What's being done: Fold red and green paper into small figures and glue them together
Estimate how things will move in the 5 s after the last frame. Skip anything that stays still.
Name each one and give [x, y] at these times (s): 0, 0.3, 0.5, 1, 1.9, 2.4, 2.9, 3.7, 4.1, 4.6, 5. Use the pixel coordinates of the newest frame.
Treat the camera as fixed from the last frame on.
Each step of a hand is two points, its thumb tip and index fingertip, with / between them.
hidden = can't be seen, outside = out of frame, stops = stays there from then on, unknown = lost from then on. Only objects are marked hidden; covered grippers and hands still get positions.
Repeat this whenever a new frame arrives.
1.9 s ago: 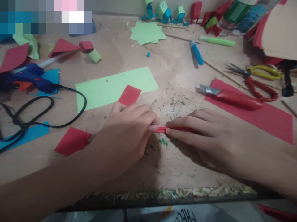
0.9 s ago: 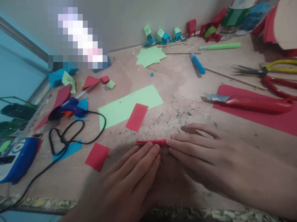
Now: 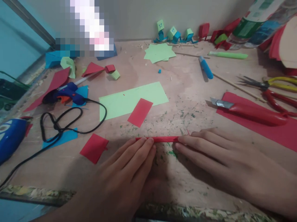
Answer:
narrow folded red paper strip: [161, 139] [163, 139] [166, 139] [173, 139] [170, 138] [167, 139] [165, 140] [173, 140] [173, 139] [181, 138] [180, 132]
left hand: [156, 175]/[158, 149] [161, 167]/[163, 141] [167, 170]/[165, 139] [166, 172]/[163, 145] [161, 166]/[162, 141] [165, 169]/[162, 140] [166, 173]/[165, 141] [162, 154]/[159, 143] [162, 153]/[161, 147] [167, 137]/[163, 142] [178, 136]/[168, 143]
right hand: [191, 157]/[175, 148] [183, 148]/[178, 147] [183, 150]/[178, 146] [207, 183]/[176, 156] [195, 182]/[186, 147] [191, 174]/[183, 145] [182, 183]/[170, 148] [209, 183]/[189, 163] [202, 175]/[187, 155] [199, 138]/[191, 140] [189, 134]/[185, 139]

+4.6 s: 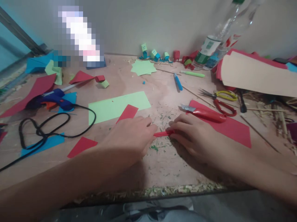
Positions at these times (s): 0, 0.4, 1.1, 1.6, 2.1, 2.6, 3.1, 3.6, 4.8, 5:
narrow folded red paper strip: [161, 134] [158, 127] [158, 131] [157, 130] [157, 129] [159, 125] [162, 116] [158, 116] [159, 113] [158, 108]
left hand: [149, 134]/[146, 138] [157, 131]/[150, 138] [155, 136]/[148, 147] [156, 135]/[150, 145] [155, 131]/[144, 142] [157, 128]/[143, 140] [151, 116]/[141, 132] [147, 119]/[136, 132] [153, 114]/[143, 125] [150, 106]/[143, 120]
right hand: [173, 132]/[168, 135] [163, 128]/[161, 132] [153, 134]/[155, 141] [153, 135]/[152, 138] [156, 129]/[159, 135] [160, 122]/[162, 130] [168, 112]/[171, 122] [163, 116]/[169, 130] [175, 110]/[173, 116] [175, 107]/[173, 114]

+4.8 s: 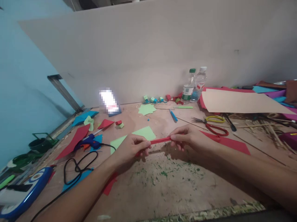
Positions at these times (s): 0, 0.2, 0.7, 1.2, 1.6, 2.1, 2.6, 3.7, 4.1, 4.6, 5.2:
narrow folded red paper strip: [159, 141] [158, 137] [162, 146] [173, 158] [177, 173] [173, 180] [172, 180] [163, 176] [167, 176] [171, 155] [168, 153]
left hand: [155, 142]/[150, 151] [153, 137]/[149, 148] [156, 142]/[154, 150] [165, 153]/[163, 153] [164, 149]/[165, 158] [166, 150]/[164, 156] [165, 151]/[166, 157] [163, 148]/[162, 151] [162, 147]/[158, 152] [160, 148]/[160, 151] [160, 157]/[162, 153]
right hand: [168, 137]/[170, 142] [168, 135]/[170, 140] [163, 150]/[166, 158] [162, 156]/[165, 166] [165, 158]/[165, 167] [163, 153]/[164, 159] [162, 154]/[163, 153] [155, 159]/[158, 166] [155, 161]/[160, 172] [162, 156]/[169, 164] [165, 157]/[172, 164]

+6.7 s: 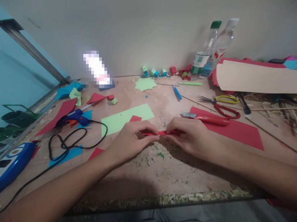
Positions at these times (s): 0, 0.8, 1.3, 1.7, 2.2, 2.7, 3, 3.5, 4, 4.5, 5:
narrow folded red paper strip: [161, 133] [161, 127] [158, 132] [160, 136] stops
left hand: [159, 137]/[158, 138] [155, 129]/[154, 128] [157, 135]/[157, 136] [155, 138]/[160, 141] [158, 138]/[160, 140] [160, 138]/[160, 141] [159, 137]/[162, 135] [156, 134]/[158, 138] [158, 136]/[160, 140] [157, 135]/[159, 140] [159, 138]/[159, 139]
right hand: [164, 136]/[169, 138] [170, 129]/[164, 128] [164, 136]/[159, 134] [162, 135]/[161, 145] [163, 136]/[165, 147] [163, 141]/[160, 142] [163, 139]/[158, 142] [163, 137]/[161, 142] [162, 139]/[163, 146] [164, 138]/[164, 145] [161, 139]/[169, 149]

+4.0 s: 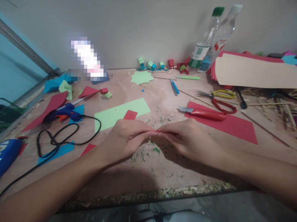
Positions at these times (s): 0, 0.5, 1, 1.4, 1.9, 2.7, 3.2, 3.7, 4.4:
narrow folded red paper strip: [157, 133] [156, 130] [156, 131] [155, 132] [155, 131] [156, 132] [156, 131] [166, 150] [177, 142]
left hand: [154, 132]/[156, 136] [153, 130]/[155, 135] [154, 133]/[155, 134] [154, 134]/[154, 137] [153, 134]/[153, 138] [154, 133]/[155, 138] [154, 134]/[150, 141] [142, 150]/[126, 169] [134, 137]/[139, 139]
right hand: [158, 134]/[159, 141] [160, 133]/[160, 140] [157, 134]/[165, 144] [157, 137]/[164, 146] [157, 135]/[164, 143] [160, 136]/[161, 140] [158, 134]/[158, 141] [189, 156]/[194, 160] [220, 150]/[219, 162]

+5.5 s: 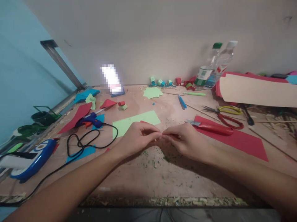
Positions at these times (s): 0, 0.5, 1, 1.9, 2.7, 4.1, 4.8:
narrow folded red paper strip: [162, 134] [162, 136] [158, 132] [159, 132] [161, 125] [170, 129] [159, 123]
left hand: [162, 135]/[162, 141] [162, 135]/[160, 140] [156, 130]/[156, 135] [155, 130]/[152, 133] [150, 124]/[148, 130] [163, 125]/[160, 124] [153, 117]/[154, 115]
right hand: [163, 137]/[161, 144] [164, 138]/[163, 146] [164, 136]/[165, 144] [169, 132]/[167, 137] [171, 124]/[178, 134] [178, 125]/[167, 135] [163, 126]/[162, 131]

